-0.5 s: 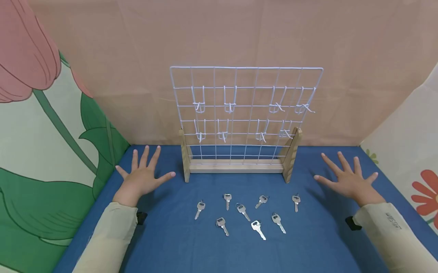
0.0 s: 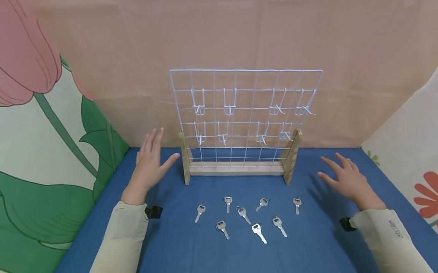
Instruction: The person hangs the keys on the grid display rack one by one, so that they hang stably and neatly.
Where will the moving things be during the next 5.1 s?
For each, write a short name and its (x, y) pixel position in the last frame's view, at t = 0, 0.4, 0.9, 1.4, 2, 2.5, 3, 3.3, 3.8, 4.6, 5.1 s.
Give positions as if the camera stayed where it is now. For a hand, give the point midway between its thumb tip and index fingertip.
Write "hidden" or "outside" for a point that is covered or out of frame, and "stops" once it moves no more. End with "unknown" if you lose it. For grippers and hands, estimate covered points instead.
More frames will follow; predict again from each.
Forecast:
silver key with ring: (297, 205) (297, 205) (297, 205) (297, 205) (297, 204) (297, 182) (296, 176) (298, 173) (300, 153) (306, 119) (300, 117)
left hand: (168, 142) (173, 141) (178, 139) (178, 141) (178, 141) (178, 137) (179, 131) stops
right hand: (316, 166) (311, 174) (301, 188) (293, 197) (294, 195) (295, 180) (297, 173) (299, 167) (302, 149) (308, 114) (307, 136)

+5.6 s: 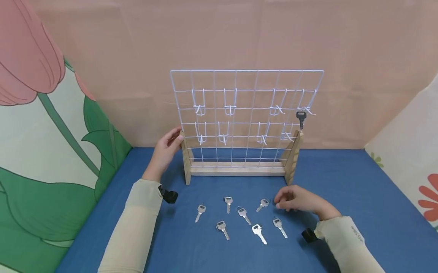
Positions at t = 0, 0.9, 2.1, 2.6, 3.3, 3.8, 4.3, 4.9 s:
silver key with ring: (279, 227) (279, 225) (280, 174) (293, 150) (284, 142) stops
right hand: (272, 204) (274, 217) (281, 168) (294, 143) (290, 138) (268, 180) (268, 201) (266, 197)

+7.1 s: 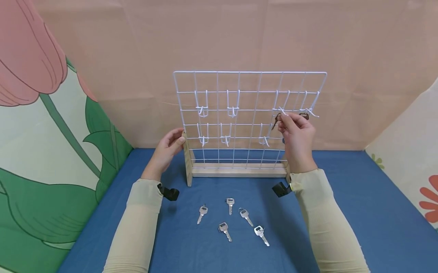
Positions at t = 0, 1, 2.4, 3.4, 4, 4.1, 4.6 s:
shiny silver key with ring: (261, 234) (261, 234) (261, 235) (258, 213) (268, 173) (265, 166) (265, 153)
right hand: (278, 113) (263, 181) (259, 232) (259, 211) (269, 168) (268, 162) (267, 148)

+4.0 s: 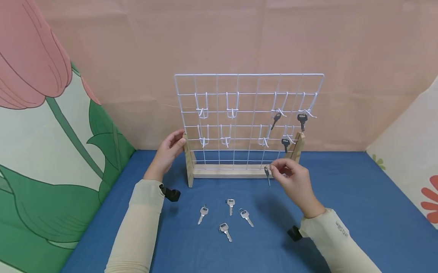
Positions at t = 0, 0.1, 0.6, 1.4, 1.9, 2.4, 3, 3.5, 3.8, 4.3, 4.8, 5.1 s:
shiny silver key with ring: (268, 174) (265, 166) (264, 154) (262, 145) stops
silver key with ring: (246, 217) (246, 217) (246, 217) (246, 217) (246, 217) (246, 216) (246, 215) (236, 193) (239, 183) (235, 147) (235, 127) (233, 124)
right hand: (269, 168) (268, 163) (266, 149) (262, 146) (237, 189) (236, 212) (237, 209) (234, 189) (238, 176) (237, 140) (235, 119) (233, 115)

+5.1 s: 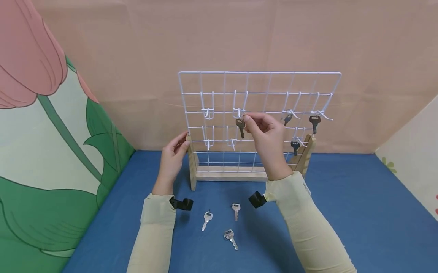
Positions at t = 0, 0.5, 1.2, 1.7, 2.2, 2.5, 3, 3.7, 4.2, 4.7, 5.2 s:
silver key with ring: (236, 210) (236, 210) (236, 210) (236, 210) (236, 210) (236, 210) (236, 211) (231, 196) (233, 178) (233, 169) (236, 157)
right hand: (241, 116) (241, 116) (241, 114) (236, 140) (230, 188) (229, 199) (231, 205) (229, 189) (232, 176) (235, 162) (235, 149)

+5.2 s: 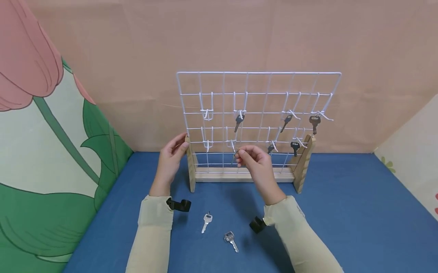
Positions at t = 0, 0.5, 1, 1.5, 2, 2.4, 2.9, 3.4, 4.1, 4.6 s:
silver key with ring: (235, 158) (232, 151) (231, 149) (231, 149) (231, 149) (231, 149) (231, 149) (231, 149) hidden hidden
silver key with ring: (231, 240) (231, 240) (231, 240) (231, 240) (232, 242) (233, 246) (225, 234) (225, 204) (215, 152) (206, 133)
right hand: (235, 150) (231, 144) (238, 156) (226, 209) (221, 238) (223, 240) (218, 227) (223, 200) (216, 146) (207, 126)

